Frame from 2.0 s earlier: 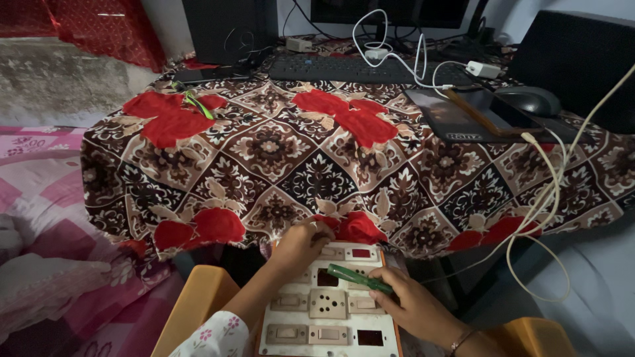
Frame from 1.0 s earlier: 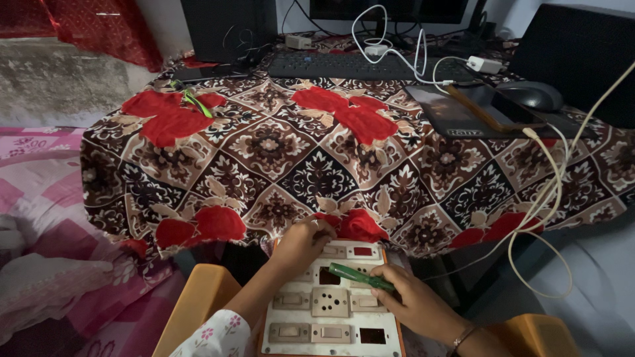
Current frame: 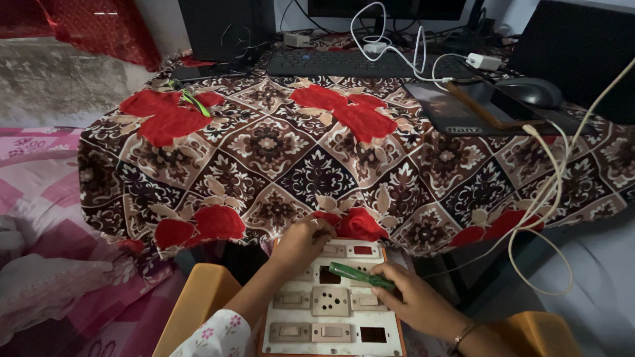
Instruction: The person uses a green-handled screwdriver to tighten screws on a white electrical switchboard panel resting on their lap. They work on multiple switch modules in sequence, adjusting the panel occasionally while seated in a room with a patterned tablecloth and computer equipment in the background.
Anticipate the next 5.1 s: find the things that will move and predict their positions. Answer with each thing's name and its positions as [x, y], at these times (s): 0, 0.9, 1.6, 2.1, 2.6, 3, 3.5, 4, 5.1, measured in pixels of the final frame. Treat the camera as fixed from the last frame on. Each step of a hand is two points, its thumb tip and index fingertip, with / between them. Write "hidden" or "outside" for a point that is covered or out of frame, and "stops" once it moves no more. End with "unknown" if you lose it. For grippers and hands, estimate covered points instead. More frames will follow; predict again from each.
green-handled screwdriver: [363, 277] [364, 279] [364, 277] [365, 277] [366, 277] [369, 277] [425, 229] [425, 244] [403, 261]
left hand: [327, 241]/[330, 235] [328, 236]/[329, 229] [249, 104]/[246, 100] [184, 103]/[183, 98] [185, 128]/[183, 115] [263, 182]/[222, 153] [349, 261]/[346, 246] [353, 273]/[353, 266] [359, 277]/[356, 251]
right hand: [373, 292]/[372, 278] [373, 293]/[372, 280] [376, 293]/[373, 280] [376, 292]/[371, 278] [377, 292]/[373, 277] [381, 290]/[373, 277] [433, 239]/[417, 244] [410, 255]/[402, 248] [390, 260]/[387, 244]

